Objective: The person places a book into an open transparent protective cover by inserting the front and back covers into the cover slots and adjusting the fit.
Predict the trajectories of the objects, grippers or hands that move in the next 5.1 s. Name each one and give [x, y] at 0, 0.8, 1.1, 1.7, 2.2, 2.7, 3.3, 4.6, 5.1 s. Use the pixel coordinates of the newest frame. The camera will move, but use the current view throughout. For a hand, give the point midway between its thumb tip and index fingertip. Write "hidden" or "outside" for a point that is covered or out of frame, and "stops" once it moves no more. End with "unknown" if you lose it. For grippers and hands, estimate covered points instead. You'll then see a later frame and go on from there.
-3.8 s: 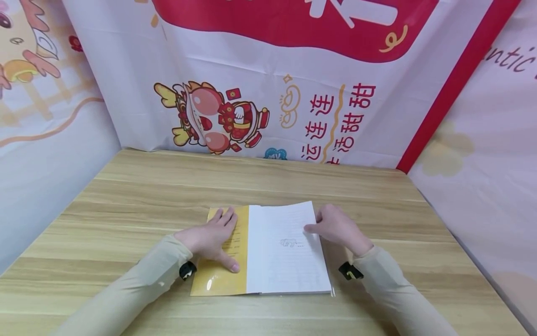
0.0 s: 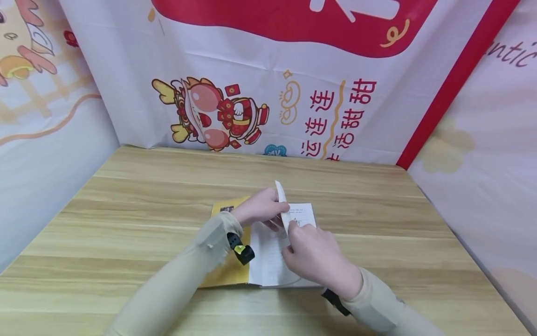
yellow paperback book: [262, 245] [262, 243] [263, 243] [261, 242] [259, 240] [257, 237] [255, 237] stops
left hand: [284, 212] [281, 209] [281, 209] [272, 203] [252, 200] [226, 205] [220, 208] [223, 200] [225, 197]
right hand: [290, 244] [276, 239] [290, 219] [309, 220] [307, 221] [301, 224] [296, 216] [271, 227] [262, 228]

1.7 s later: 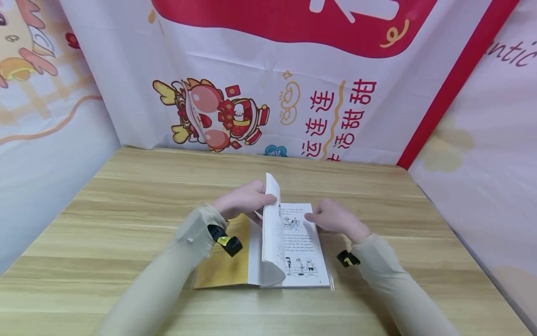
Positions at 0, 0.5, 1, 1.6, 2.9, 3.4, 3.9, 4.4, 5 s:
yellow paperback book: [262, 243] [260, 241] [257, 238] [255, 237] [253, 238] stops
left hand: [273, 204] [253, 201] [227, 205] [221, 208] [223, 201] [225, 198] [233, 189] [240, 190] [244, 196]
right hand: [309, 220] [307, 221] [302, 224] [296, 216] [272, 228] [262, 228] [250, 237] [245, 240] [242, 243]

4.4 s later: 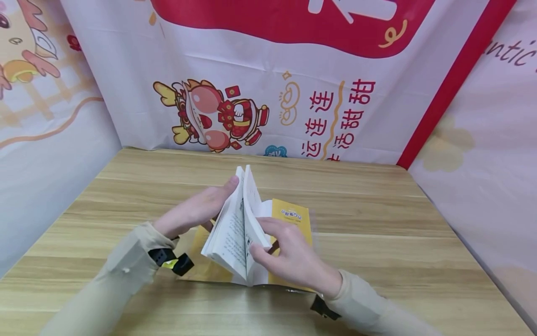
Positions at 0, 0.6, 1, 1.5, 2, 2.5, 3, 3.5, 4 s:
yellow paperback book: [248, 237] [249, 236] [249, 237] [250, 237] [251, 236] [253, 235] [257, 235] stops
left hand: [239, 189] [244, 195] [245, 204] [239, 206] [234, 207] [231, 205] [224, 209] [217, 211] [219, 218]
right hand: [244, 238] [241, 241] [239, 242] [235, 244] [230, 244] [230, 247] [272, 225] [295, 206] [297, 200]

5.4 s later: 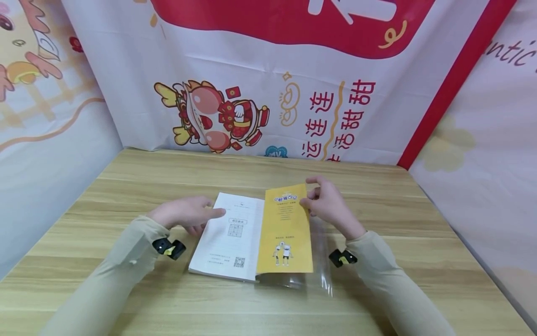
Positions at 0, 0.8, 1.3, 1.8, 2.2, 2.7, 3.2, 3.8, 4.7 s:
yellow paperback book: [255, 234] [251, 234] [248, 234] stops
left hand: [217, 214] [226, 199] [238, 207] [251, 213] [258, 217] [261, 221] [260, 224] [261, 225] [268, 232]
right hand: [299, 190] [292, 193] [283, 191] [272, 198] [266, 206] [265, 208] [264, 209] [264, 211] [272, 222]

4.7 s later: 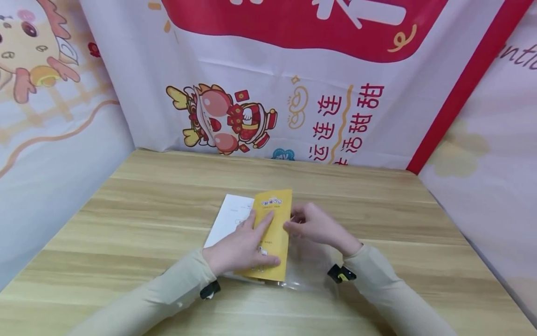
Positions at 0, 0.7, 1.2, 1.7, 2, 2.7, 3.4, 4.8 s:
left hand: [274, 233] [271, 237] [271, 242] [272, 242] [272, 243] [271, 245] [269, 245] [274, 246]
right hand: [278, 223] [283, 230] [298, 240] [302, 238] stops

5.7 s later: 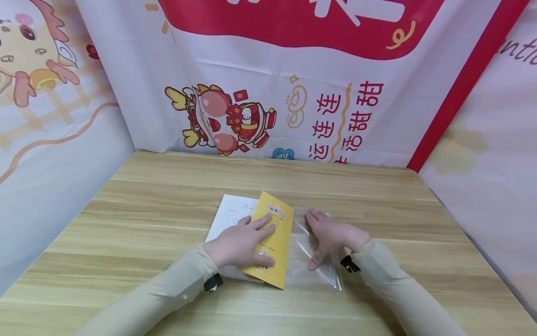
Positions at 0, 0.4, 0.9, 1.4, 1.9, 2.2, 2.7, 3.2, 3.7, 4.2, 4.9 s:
left hand: [272, 243] [277, 243] [268, 225] [261, 235] [263, 234] [264, 233] [262, 233] [263, 233] [265, 236] [266, 239] [261, 236]

